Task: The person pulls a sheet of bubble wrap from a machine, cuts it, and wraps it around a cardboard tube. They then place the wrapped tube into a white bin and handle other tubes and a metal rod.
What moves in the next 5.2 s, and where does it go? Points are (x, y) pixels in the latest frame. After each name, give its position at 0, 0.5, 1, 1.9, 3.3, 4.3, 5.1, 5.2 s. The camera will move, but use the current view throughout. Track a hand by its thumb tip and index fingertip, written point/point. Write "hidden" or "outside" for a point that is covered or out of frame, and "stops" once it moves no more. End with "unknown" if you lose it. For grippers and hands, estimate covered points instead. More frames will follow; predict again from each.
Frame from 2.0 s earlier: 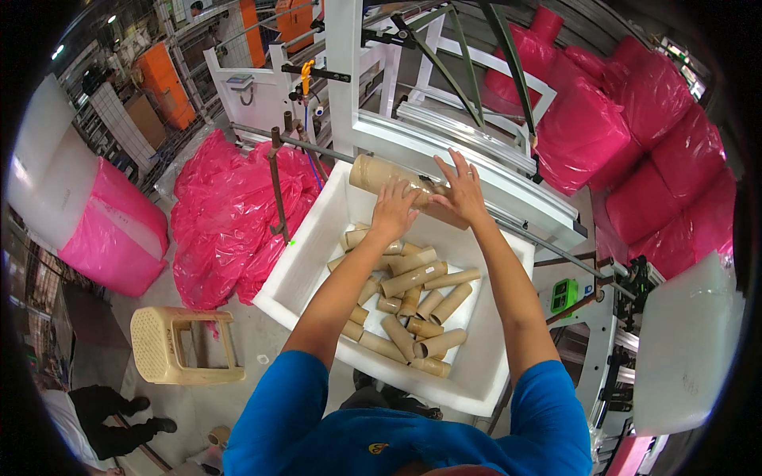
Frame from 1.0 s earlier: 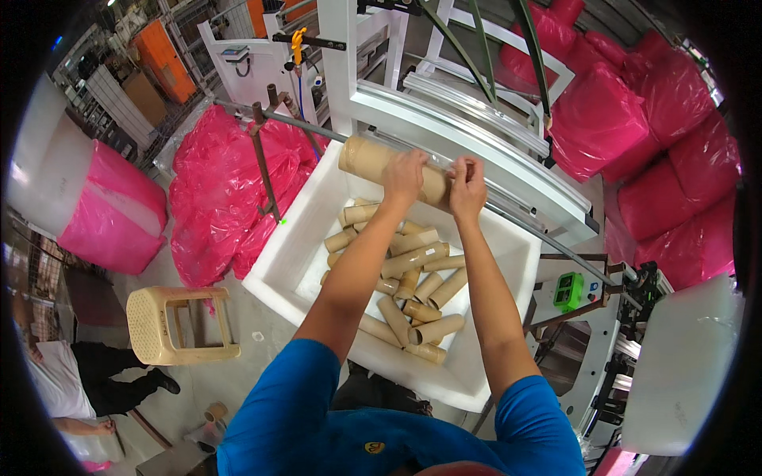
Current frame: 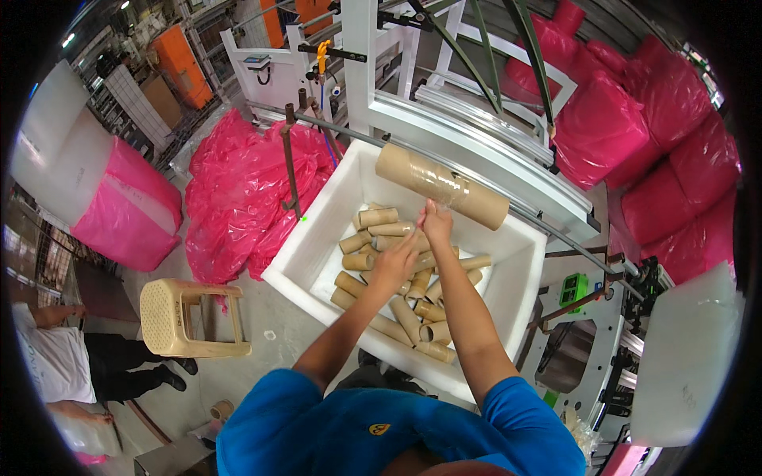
long cardboard tube: (442, 187) (450, 188) (461, 194) (469, 201) (447, 184) (410, 169) stops
strip of clear tape: (438, 196) (451, 199) (457, 200) (460, 214) (443, 201) (389, 186) (349, 186) (364, 188)
left hand: (414, 252)/(414, 237) (408, 184)/(426, 146) (412, 190)/(435, 160) (425, 199)/(446, 157) (439, 209)/(433, 211) (396, 190)/(371, 177) (317, 178)/(320, 180) (342, 188)/(341, 190)
right hand: (429, 199)/(421, 210) (436, 200)/(429, 213) (439, 201)/(446, 205) (445, 223)/(437, 228) (483, 221)/(502, 189) (444, 205)/(453, 170) stops

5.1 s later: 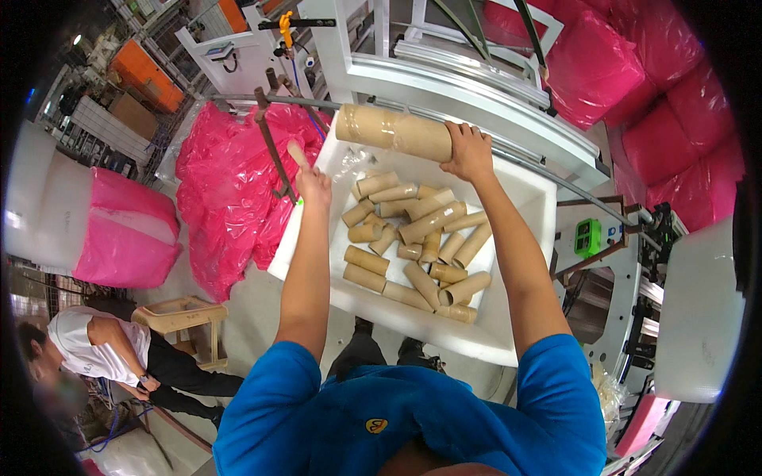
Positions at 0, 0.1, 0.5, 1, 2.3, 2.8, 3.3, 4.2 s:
long cardboard tube: (401, 133) (402, 132) (404, 130) (407, 125) (413, 137) (430, 140) (422, 134) (422, 134)
strip of clear tape: (339, 163) (357, 163) (400, 129) (300, 309) (384, 232) (284, 294) (375, 117) (281, 347)
left hand: (304, 161)/(307, 163) (333, 168)/(331, 169) (397, 151)/(389, 141) (306, 308)/(306, 308) (369, 264)/(368, 264) (305, 291)/(297, 302) (384, 145)/(366, 125) (257, 336)/(260, 337)
right hand: (448, 164)/(450, 124) (448, 163)/(450, 124) (448, 163)/(451, 124) (451, 159)/(457, 121) (460, 148)/(468, 141) (421, 150)/(437, 127) (460, 165)/(465, 129) (433, 340)/(436, 338)

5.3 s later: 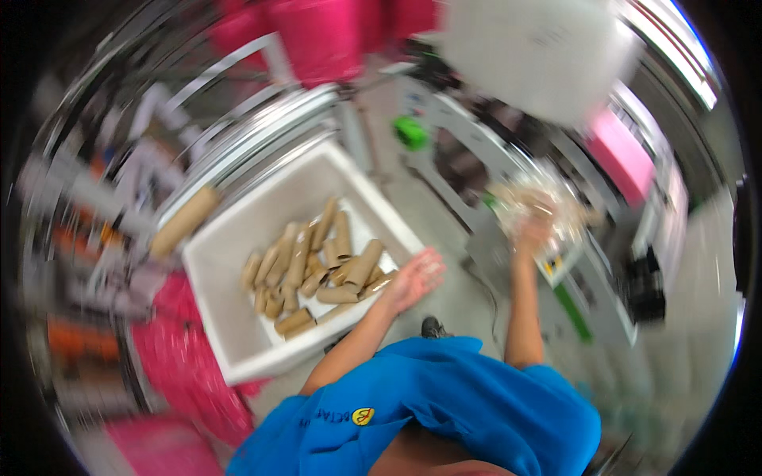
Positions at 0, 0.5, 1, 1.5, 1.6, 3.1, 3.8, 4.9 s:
long cardboard tube: (185, 221) (185, 221) (185, 221) (169, 219) (165, 221) outside hidden hidden
long metal rod: (244, 170) (244, 170) (244, 170) (244, 170) (240, 172) (187, 311) (185, 241) (227, 182)
left hand: (412, 256)/(426, 250) (349, 299)/(355, 296) (248, 256)/(260, 255) (174, 212)/(182, 205) (173, 214)/(179, 205) outside (186, 314)/(184, 293) (178, 267)/(179, 268)
right hand: (521, 215)/(529, 202) (567, 212)/(568, 205) (380, 164)/(380, 163) (241, 151)/(249, 165) (242, 149)/(246, 162) (309, 23)/(313, 52) (241, 49)/(236, 88) (259, 147)/(252, 156)

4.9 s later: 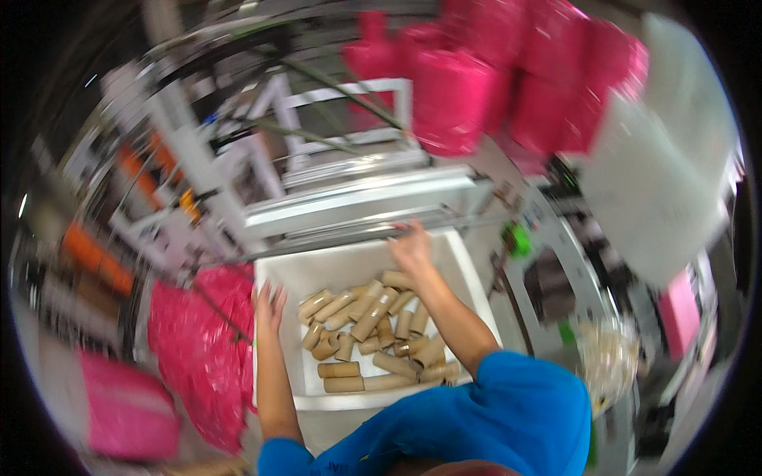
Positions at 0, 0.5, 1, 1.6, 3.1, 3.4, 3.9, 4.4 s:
long metal rod: (363, 237) (355, 229) (257, 241) hidden hidden hidden hidden hidden
left hand: (263, 289)/(259, 286) (329, 433)/(329, 435) (394, 470)/(382, 475) outside outside outside outside outside
right hand: (413, 218)/(402, 224) (379, 214)/(375, 214) (382, 325)/(381, 320) (322, 445)/(324, 445) outside outside outside unknown

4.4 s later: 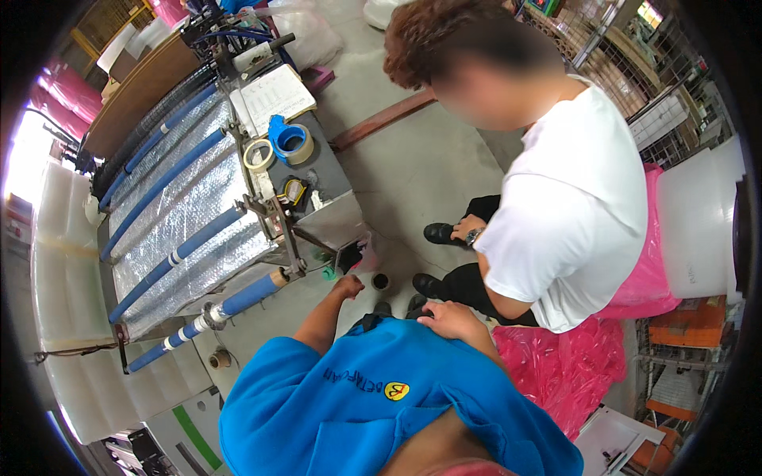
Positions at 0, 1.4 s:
left hand: (364, 287)/(359, 286) (378, 114)/(375, 119)
right hand: (422, 321)/(428, 310) (467, 141)/(469, 143)

